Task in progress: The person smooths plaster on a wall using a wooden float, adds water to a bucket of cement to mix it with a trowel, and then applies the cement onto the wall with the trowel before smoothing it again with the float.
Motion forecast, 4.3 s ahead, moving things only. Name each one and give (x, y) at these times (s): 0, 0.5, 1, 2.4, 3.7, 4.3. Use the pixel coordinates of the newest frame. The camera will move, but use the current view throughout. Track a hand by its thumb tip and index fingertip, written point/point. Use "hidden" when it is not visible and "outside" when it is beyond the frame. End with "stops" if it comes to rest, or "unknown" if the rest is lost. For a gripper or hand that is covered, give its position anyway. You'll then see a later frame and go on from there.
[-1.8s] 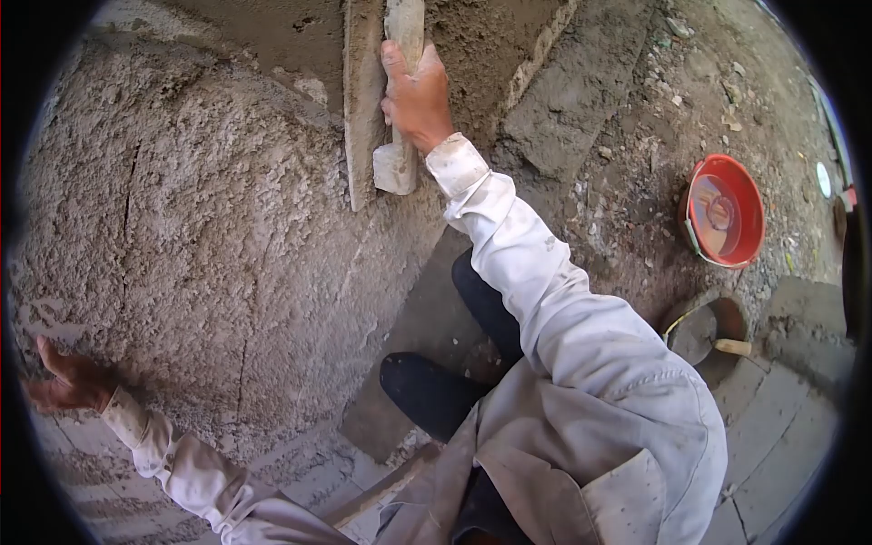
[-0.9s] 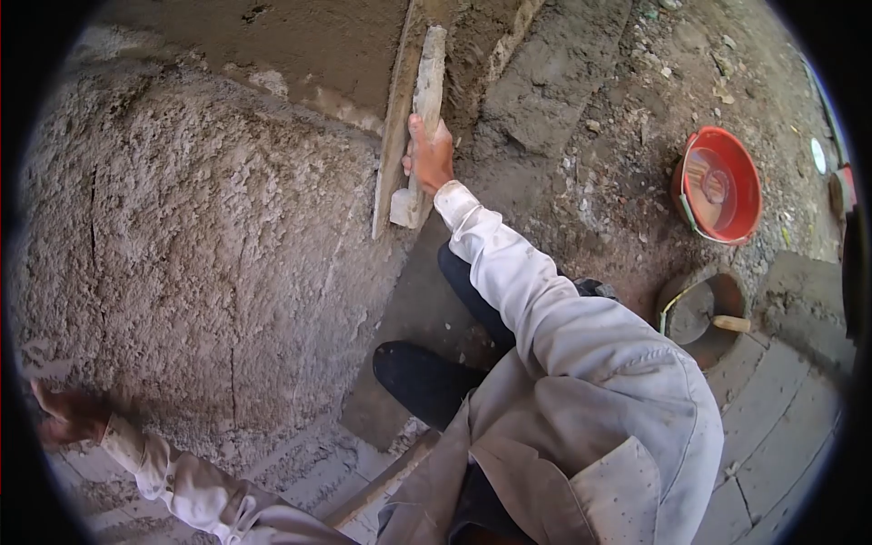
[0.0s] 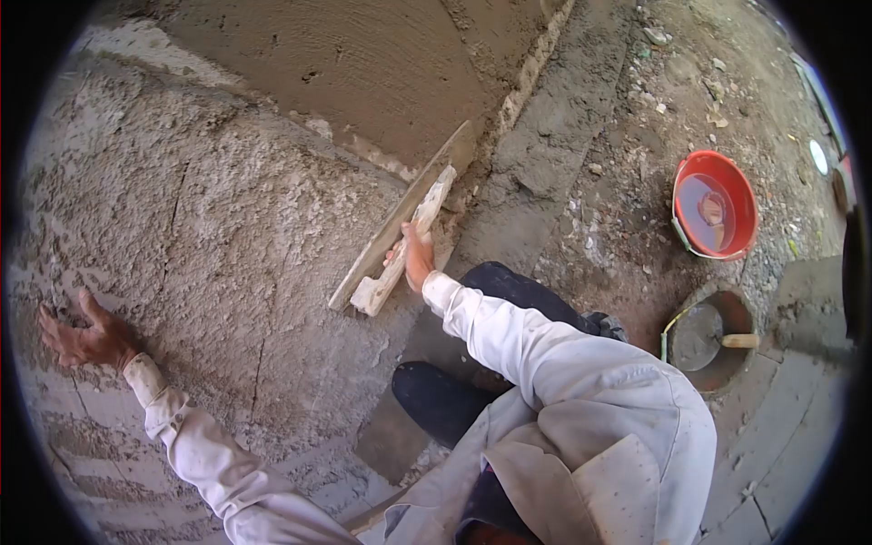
wooden plastering float: (406, 222) (295, 116) (366, 22) (396, 135) (425, 139) (426, 284)
left hand: (84, 282)/(42, 302) (78, 286)/(41, 305) (79, 289)/(41, 306) (79, 283)/(39, 304) (73, 295)/(39, 310) (261, 344)/(224, 337)
right hand: (406, 223)/(403, 231) (278, 147)/(300, 137) outside (384, 164)/(390, 162) (434, 128)/(430, 139) (419, 331)/(435, 319)

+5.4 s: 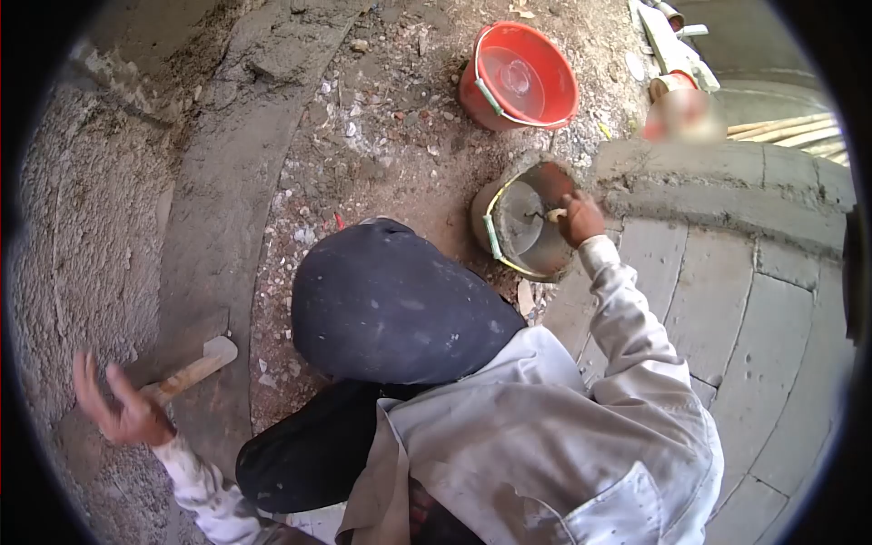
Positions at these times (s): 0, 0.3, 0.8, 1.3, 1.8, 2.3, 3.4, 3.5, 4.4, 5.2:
metal trowel with wooden handle: (548, 217) (544, 237) (526, 218) (322, 165) (255, 165) (260, 153) outside outside (341, 147) outside
cement-coated bucket: (529, 219) (529, 219) (527, 213) (341, 159) (230, 216) (234, 220) (226, 177) (230, 175) (279, 144) (243, 155)
left hand: (103, 363)/(84, 352) (435, 213)/(419, 186) (490, 205)/(486, 190) (295, 207)/(277, 193) (188, 275)/(179, 279) (199, 252)/(187, 250) (186, 253)/(166, 239) (188, 248)/(167, 234) (256, 171)/(240, 156) (193, 215)/(169, 221)
right hand: (563, 214)/(564, 205) (554, 246)/(548, 233) (526, 207)/(520, 211) (357, 196)/(341, 180) (286, 174)/(291, 158) (275, 178)/(281, 170) outside outside (361, 150)/(358, 160) outside

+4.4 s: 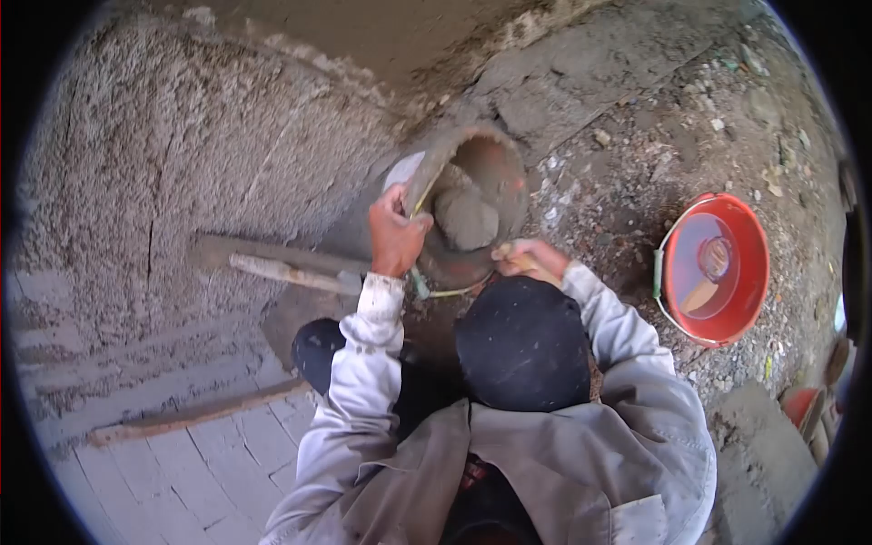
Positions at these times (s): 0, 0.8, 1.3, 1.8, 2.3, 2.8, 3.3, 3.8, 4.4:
metal trowel with wooden handle: (493, 243) (779, 55) (502, 183) (556, 163) (766, 51) (503, 190) (557, 155) hidden (490, 172)
cement-coated bucket: (459, 204) (435, 191) (447, 192) (454, 188) (429, 187) (455, 188) (449, 185) (431, 184) (438, 185)
left hand: (420, 221)/(416, 203) (370, 214)/(351, 207) (390, 211)/(375, 203) (394, 196)/(382, 191) (362, 209)/(343, 202) (399, 206)/(388, 198) (391, 195)/(385, 184) (362, 212)/(346, 206) (378, 209)/(357, 203)
right hand: (509, 253)/(503, 259) outside/(733, 8) (500, 215)/(508, 218) (580, 201)/(561, 187) (724, 15)/(738, 29) (497, 214)/(507, 220) (576, 188)/(562, 180) outside (511, 211)/(511, 205)

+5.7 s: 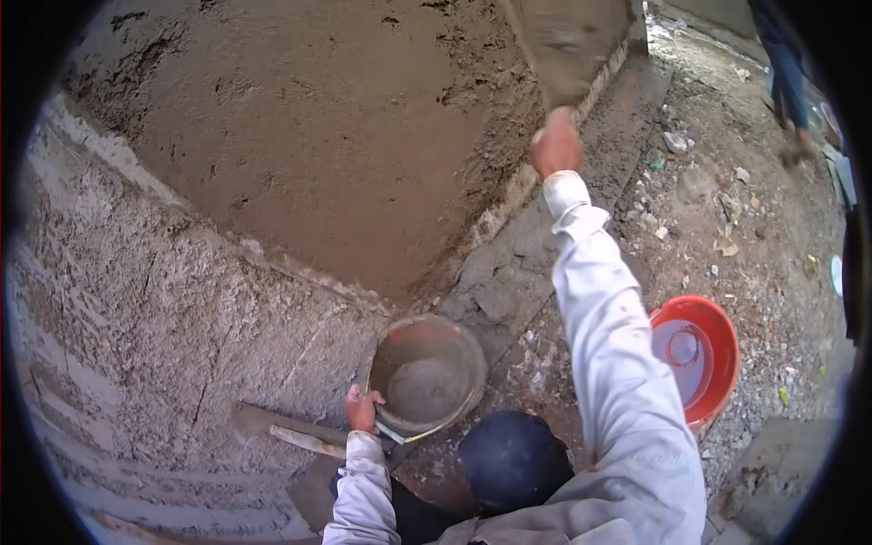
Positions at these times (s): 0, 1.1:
metal trowel with wooden handle: (561, 82) (635, 186)
left hand: (378, 397)/(368, 393) (388, 380)/(377, 379)
right hand: (538, 138)/(548, 122) (595, 227)/(606, 207)

